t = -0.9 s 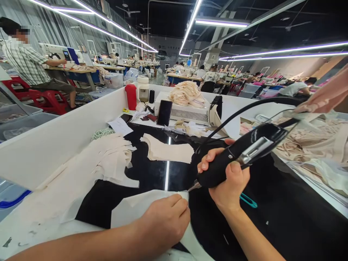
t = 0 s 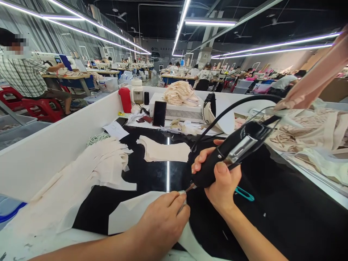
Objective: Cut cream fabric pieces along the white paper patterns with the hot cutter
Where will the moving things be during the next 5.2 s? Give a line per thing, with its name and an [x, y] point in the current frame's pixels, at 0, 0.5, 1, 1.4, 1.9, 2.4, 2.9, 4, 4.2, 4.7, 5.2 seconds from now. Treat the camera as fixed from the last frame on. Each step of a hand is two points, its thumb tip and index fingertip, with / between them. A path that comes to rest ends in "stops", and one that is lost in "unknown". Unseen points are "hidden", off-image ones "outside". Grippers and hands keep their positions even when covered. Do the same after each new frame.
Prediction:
black corded hot cutter: [231, 154] [232, 154] [238, 151] [233, 154] [235, 151] [231, 152] [245, 151] [272, 171] [269, 171] [278, 177] [278, 177]
cream fabric piece: [148, 212] [147, 212] [147, 211] [147, 211] [148, 211] [149, 212] [153, 209] [147, 196] stops
left hand: [183, 211]/[187, 208] [184, 211]/[187, 206] [185, 212]/[187, 205] [184, 213]/[187, 205] [184, 213]/[188, 206] [182, 211]/[187, 205] [180, 201]/[179, 200] [193, 227]/[192, 213] [192, 226]/[192, 213] [192, 227]/[192, 214] [191, 220]/[189, 214]
right hand: [215, 161]/[215, 144] [216, 161]/[216, 144] [219, 158]/[219, 147] [215, 161]/[215, 151] [212, 159]/[216, 151] [208, 159]/[212, 149] [223, 156]/[226, 144] [247, 179]/[246, 160] [242, 178]/[241, 160] [253, 187]/[248, 164] [248, 185]/[246, 165]

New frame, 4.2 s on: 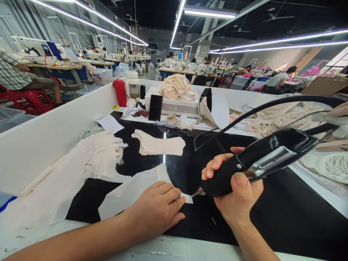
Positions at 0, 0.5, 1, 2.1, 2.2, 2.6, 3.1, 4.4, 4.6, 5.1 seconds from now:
black corded hot cutter: [257, 162] [264, 168] [264, 168] [252, 156] [244, 155] [236, 155] [249, 158] [258, 168] [253, 165] [245, 149]
cream fabric piece: [141, 188] [141, 189] [142, 189] [144, 187] [144, 188] [144, 187] [143, 188] [143, 188] [143, 186] [156, 211]
left hand: [184, 214]/[185, 203] [184, 215]/[185, 203] [183, 209]/[182, 203] [179, 210]/[181, 205] [179, 210]/[181, 205] [180, 211]/[182, 204] [180, 209]/[182, 205] [178, 208]/[180, 208] [172, 198]/[177, 197] [161, 197]/[158, 204]
right hand: [231, 168]/[232, 151] [240, 176]/[237, 155] [236, 175]/[235, 157] [226, 161]/[230, 148] [219, 159]/[224, 146] [211, 159]/[218, 148] [223, 162]/[229, 149] [226, 171]/[232, 156] [226, 167]/[232, 154] [224, 148]/[231, 147]

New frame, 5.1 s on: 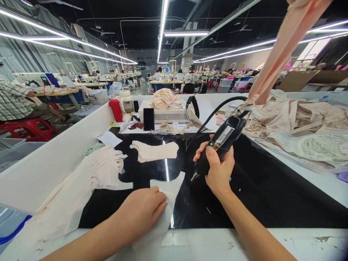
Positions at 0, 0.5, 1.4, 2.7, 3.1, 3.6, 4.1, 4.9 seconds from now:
black corded hot cutter: [220, 144] [207, 144] [202, 147] [200, 148] [204, 155] [218, 163] [213, 153] [196, 144]
cream fabric piece: [160, 214] [159, 209] [158, 209] [154, 213] [152, 208] [157, 210] [155, 213] [157, 214]
left hand: [163, 199]/[161, 207] [175, 199]/[181, 183] [174, 200]/[178, 188] [163, 202]/[169, 204] [160, 187]/[170, 186] [165, 187]/[170, 187] stops
right hand: [204, 146]/[211, 144] [192, 147]/[198, 148] [188, 152]/[194, 150] [182, 155]/[190, 147] [185, 162]/[192, 151] [197, 171]/[203, 158] [194, 159]/[201, 149] [181, 148]/[187, 140]

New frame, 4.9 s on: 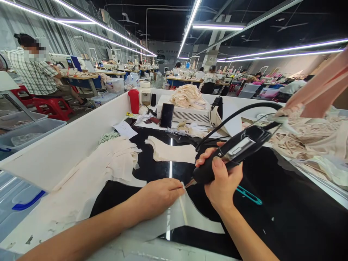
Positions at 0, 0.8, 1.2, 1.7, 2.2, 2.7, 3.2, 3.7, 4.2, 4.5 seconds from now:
black corded hot cutter: [233, 154] [241, 158] [246, 160] [237, 160] [244, 163] [238, 166] [258, 171] [244, 169] [279, 182] [285, 195]
cream fabric piece: [166, 217] [164, 216] [164, 218] [163, 219] [163, 219] [163, 217] [168, 210] [167, 209] [167, 207] [160, 204]
left hand: [178, 194]/[185, 193] [179, 194]/[185, 194] [184, 201]/[186, 199] [182, 201]/[184, 201] [180, 202]/[184, 203] [178, 204]/[184, 203] [186, 211]/[190, 211] [184, 213]/[187, 211] [187, 213]/[191, 213] [192, 221]/[194, 222]
right hand: [211, 154]/[218, 146] [219, 159]/[227, 151] [223, 160]/[230, 151] [216, 161]/[222, 152] [220, 163]/[227, 154] [219, 167]/[226, 157] [235, 172]/[240, 161] [220, 171]/[227, 159] [247, 183]/[254, 169] [251, 195]/[258, 180]

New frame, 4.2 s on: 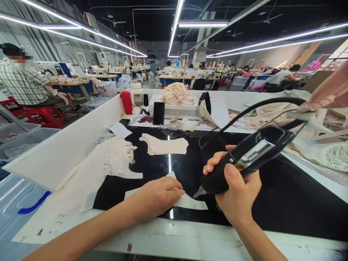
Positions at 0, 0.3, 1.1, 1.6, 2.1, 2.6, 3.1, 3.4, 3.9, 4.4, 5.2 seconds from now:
black corded hot cutter: [247, 158] [256, 168] [240, 158] [229, 155] [220, 153] [235, 144] [258, 143] stops
cream fabric piece: [163, 194] [158, 193] [157, 193] [156, 193] [155, 193] [167, 197] [169, 187] [167, 149] [169, 148] [164, 147] [164, 147]
left hand: [180, 197]/[184, 197] [186, 204]/[188, 205] [184, 207]/[189, 205] [184, 204]/[189, 203] [183, 206]/[189, 204] [181, 189]/[180, 189] [176, 157]/[179, 156] [160, 132]/[163, 129] [154, 143]/[159, 143] [133, 141]/[137, 141] [113, 150]/[109, 153]
right hand: [220, 160]/[227, 149] [224, 170]/[231, 158] [213, 163]/[221, 152] [208, 160]/[216, 150] [202, 156]/[209, 147] [219, 163]/[218, 151] unknown

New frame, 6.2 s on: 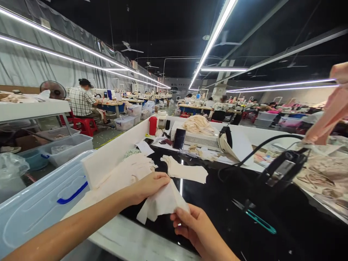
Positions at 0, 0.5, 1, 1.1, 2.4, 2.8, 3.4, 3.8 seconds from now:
cream fabric piece: [163, 200] [175, 215] [181, 242] [180, 236] [176, 209] [178, 208] [178, 209] [179, 206]
left hand: [174, 181]/[169, 188] [188, 197]/[181, 202] [178, 227]/[177, 233] [168, 220]/[170, 227] [192, 242]/[195, 226] [192, 243]/[195, 226] [191, 243]/[195, 228] [184, 224]/[191, 217]
right hand: [177, 204]/[172, 214] [189, 230]/[179, 236] unknown

